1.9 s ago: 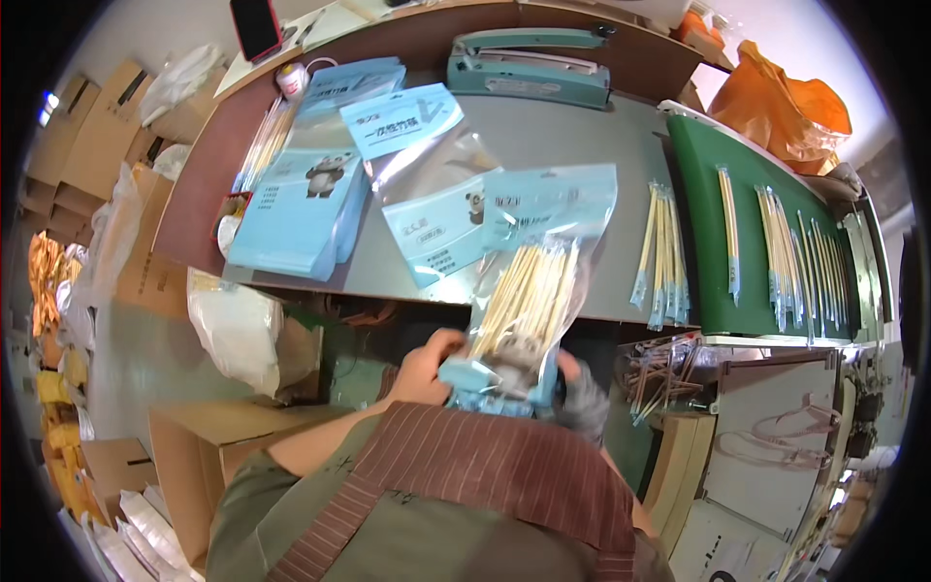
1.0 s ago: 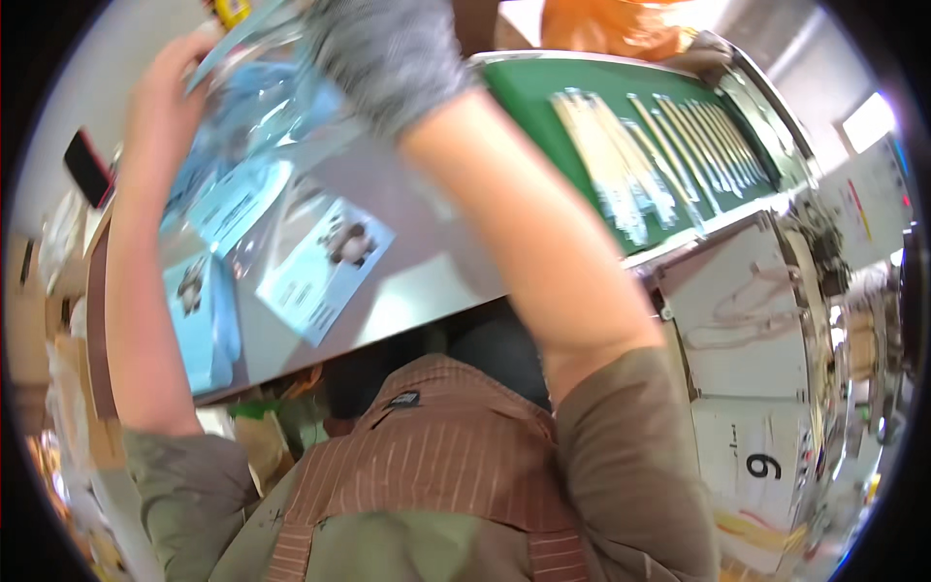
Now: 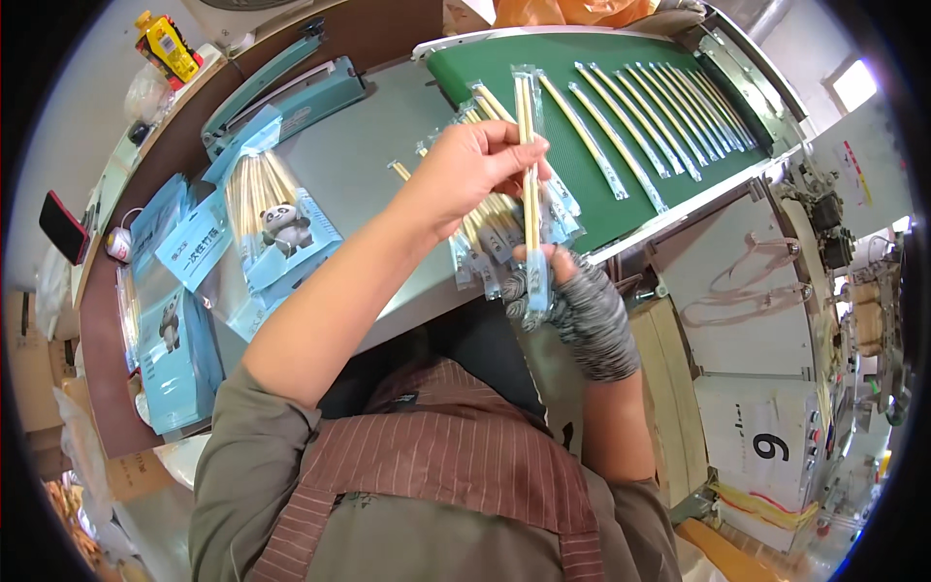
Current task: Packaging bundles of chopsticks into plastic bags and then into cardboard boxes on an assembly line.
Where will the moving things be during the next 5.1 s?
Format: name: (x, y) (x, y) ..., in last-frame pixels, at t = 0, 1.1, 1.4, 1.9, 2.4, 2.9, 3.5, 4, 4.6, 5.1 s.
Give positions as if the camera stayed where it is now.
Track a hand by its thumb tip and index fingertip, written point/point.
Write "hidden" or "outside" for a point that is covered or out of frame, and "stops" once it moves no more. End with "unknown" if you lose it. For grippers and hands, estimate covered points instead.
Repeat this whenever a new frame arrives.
wrapped chopstick pair: (529, 189) (412, 162) (396, 170) (444, 173) (546, 171) (458, 4) hidden hidden hidden hidden
wrapped chopstick pair: hidden hidden hidden hidden hidden hidden hidden (136, 312) (149, 236) (343, 168)
left hand: (546, 147)/(546, 158) (431, 130)/(453, 133) (412, 137)/(441, 141) (436, 215)/(468, 239) (519, 226)/(528, 257) (486, 31)/(492, 20) outside (144, 332)/(144, 332) (152, 274)/(173, 281) (373, 193)/(348, 159)
right hand: (554, 259)/(529, 257) (480, 230)/(462, 244) (436, 247)/(421, 274) (545, 178)/(520, 180) (812, 233)/(804, 225) (826, 371)/(831, 362) (751, 288)/(769, 270) (509, 310)/(495, 291) (398, 276)/(387, 254) (423, 271)/(414, 253)

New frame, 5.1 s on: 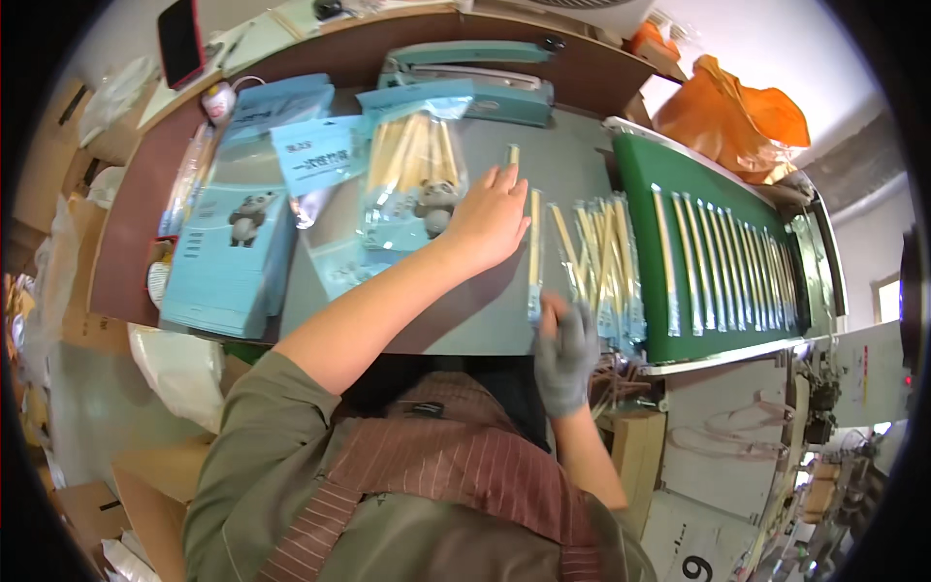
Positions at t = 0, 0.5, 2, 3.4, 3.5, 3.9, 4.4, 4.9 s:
bundle of wrapped chopsticks: (607, 269) (601, 250) (540, 237) (540, 243) (533, 266) (508, 258) (490, 279) (624, 152)
left hand: (527, 220)/(520, 177) (623, 229)/(592, 192) (544, 255)/(520, 199) (559, 205)/(526, 167) (547, 221)/(525, 181) (501, 238)/(489, 168) (506, 256)/(485, 208) (597, 249)/(573, 85)
right hand: (549, 315)/(551, 297) (586, 302)/(618, 280) (768, 287)/(781, 291) (563, 224)/(573, 210) (565, 209)/(538, 212) (591, 199)/(615, 199) (510, 250)/(532, 230) (591, 190)/(599, 143)

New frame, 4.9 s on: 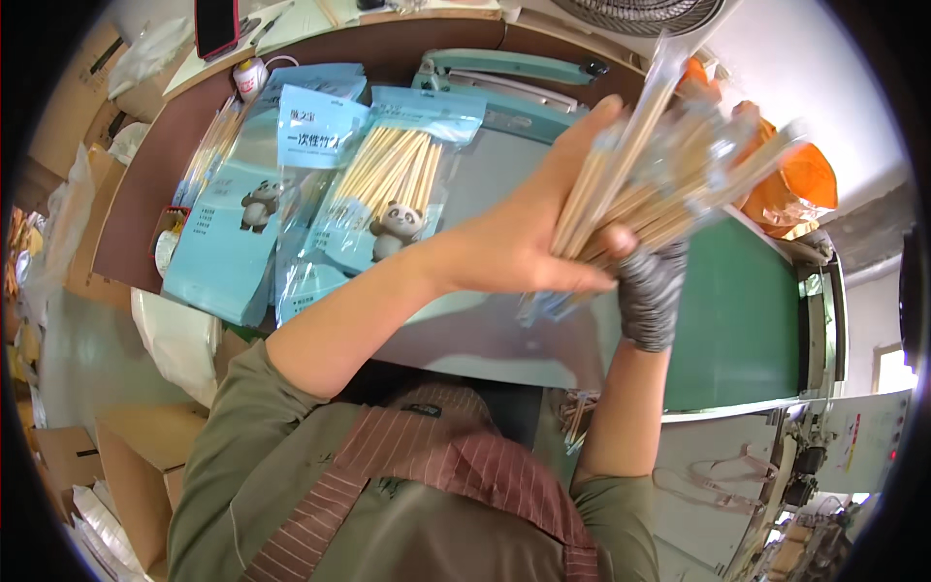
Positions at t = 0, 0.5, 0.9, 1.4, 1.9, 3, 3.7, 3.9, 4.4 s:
blue panda plastic bag: (305, 204) (305, 204) (305, 204) (305, 204) (305, 204) (240, 113) (507, 248) (497, 242) (479, 271)
blue panda plastic bag: hidden hidden hidden hidden hidden (140, 188) (284, 173) stops
bundle of wrapped chopsticks: (647, 196) (547, 270) (607, 251) (545, 287) (474, 405) (500, 431) (509, 442) (496, 411) (475, 404)
left hand: (604, 293)/(605, 120) (574, 248)/(562, 186) (615, 277)/(605, 146) (551, 347)/(570, 263) (420, 362)/(407, 324) outside (529, 331)/(528, 329) (519, 317)/(519, 320) (471, 381)/(502, 372)
right hand: (608, 233)/(623, 180) (587, 212)/(585, 210) (652, 231)/(624, 214) (602, 286)/(595, 256) (518, 327)/(495, 336) (570, 367)/(545, 371) (569, 384)/(540, 382) (546, 334)/(523, 341) (508, 380)/(488, 362)

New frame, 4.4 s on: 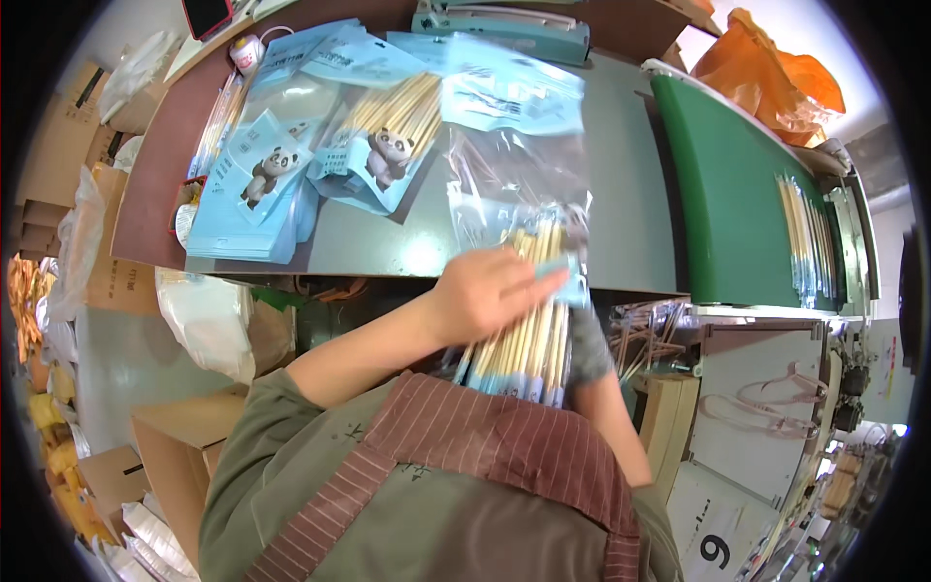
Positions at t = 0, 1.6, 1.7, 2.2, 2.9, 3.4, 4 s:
filled panda bag of chopsticks: (386, 128) (386, 128) (386, 128) (386, 128) (454, 215) (550, 244) (198, 468)
blue panda plastic bag: (516, 172) (623, 93) (592, 70) (405, 111) (525, 186) (550, 211) (196, 470)
bundle of wrapped chopsticks: (527, 320) (613, 110) (601, 110) (391, 106) (518, 182) (542, 229) (177, 499)
left hand: (521, 289)/(554, 270) (583, 87)/(554, 61) outside/(479, 15) (312, 153)/(334, 118) (349, 138)/(317, 96) (498, 293)/(497, 264) (202, 552)/(208, 536)
right hand: (559, 288)/(536, 276) (684, 2)/(656, 6) outside (482, 148)/(477, 131) (561, 162)/(557, 163) (616, 209)/(587, 220) (163, 473)/(174, 469)

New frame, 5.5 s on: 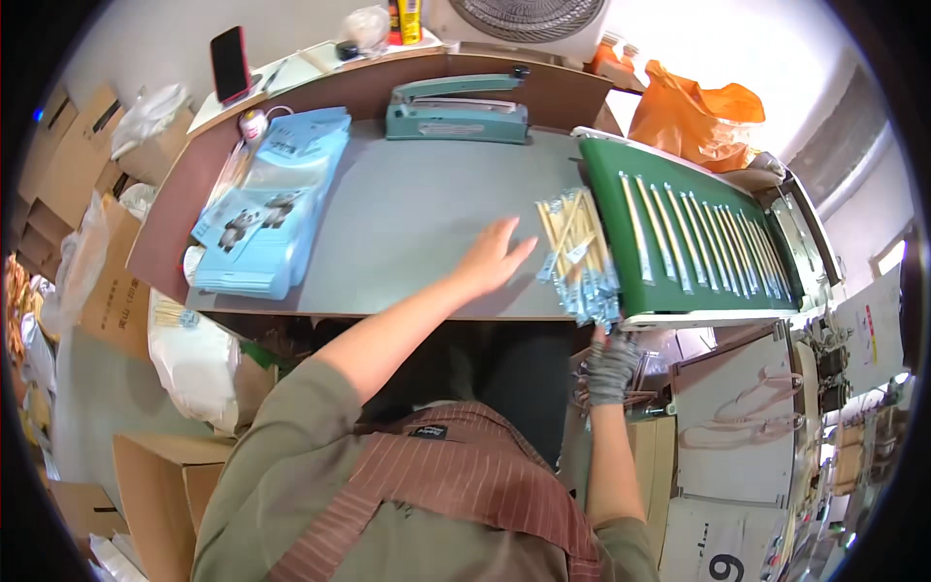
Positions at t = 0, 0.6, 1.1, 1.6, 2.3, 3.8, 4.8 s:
blue panda plastic bag: (269, 182) (269, 182) (269, 182) (269, 182) (269, 182) (260, 201) (289, 195)
bundle of wrapped chopsticks: (579, 259) (470, 222) (471, 221) (449, 225) (482, 240) (465, 324) (498, 342)
left hand: (531, 248)/(514, 222) (478, 226)/(452, 174) (455, 232)/(436, 179) (442, 233)/(428, 181) (473, 188)/(444, 178) (220, 259)/(229, 244) (301, 239)/(281, 245)
right hand: (598, 329)/(619, 319) (522, 286)/(523, 250) (774, 272)/(786, 288) (741, 271)/(743, 262) (514, 215)/(539, 203) (463, 247)/(451, 248) (516, 269)/(499, 269)

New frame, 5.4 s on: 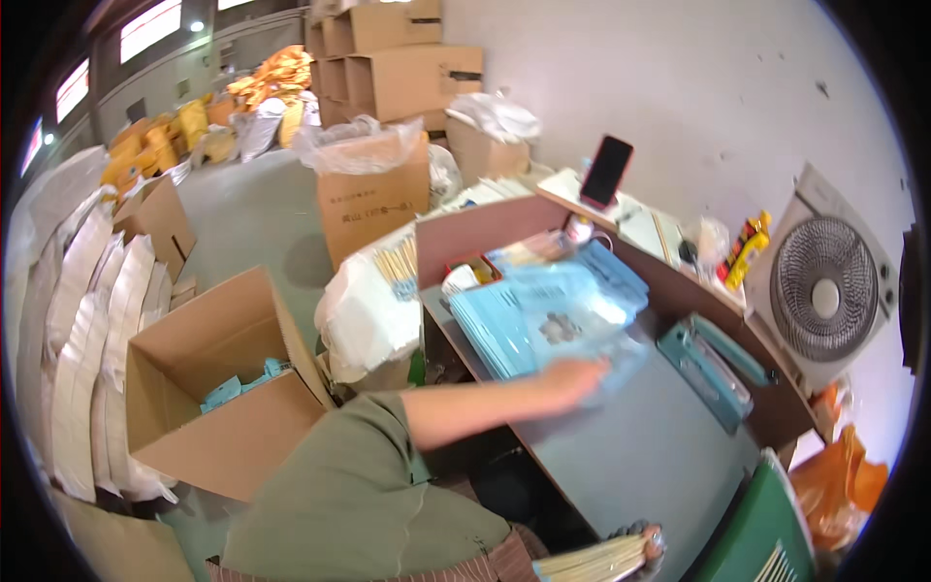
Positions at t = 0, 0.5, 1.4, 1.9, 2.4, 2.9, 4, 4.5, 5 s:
blue panda plastic bag: (575, 320) (640, 428) (631, 441) (633, 428) (637, 434) (642, 433) (619, 396) (611, 408) (576, 493)
bundle of wrapped chopsticks: (596, 560) (593, 530) (545, 538) (619, 455) (632, 442) (628, 444) (615, 411) (605, 422) (564, 507)
small bunch of wrapped chopsticks: (771, 563) (771, 563) (771, 563) (771, 563) (708, 528) (689, 511) hidden hidden hidden
left hand: (600, 383)/(591, 383) (624, 481)/(619, 481) (579, 513)/(593, 509) (625, 456)/(637, 451) (584, 465)/(617, 444) (636, 450)/(648, 450) (571, 432)/(589, 419) (578, 420)/(588, 405) (473, 509)/(502, 499)
right hand: (653, 542)/(648, 534) (643, 492)/(632, 482) (606, 522)/(598, 510) (657, 515)/(678, 508) (712, 544)/(738, 523) (676, 549)/(695, 545) (647, 500)/(642, 512) (603, 454)/(639, 431) (552, 560)/(542, 547)

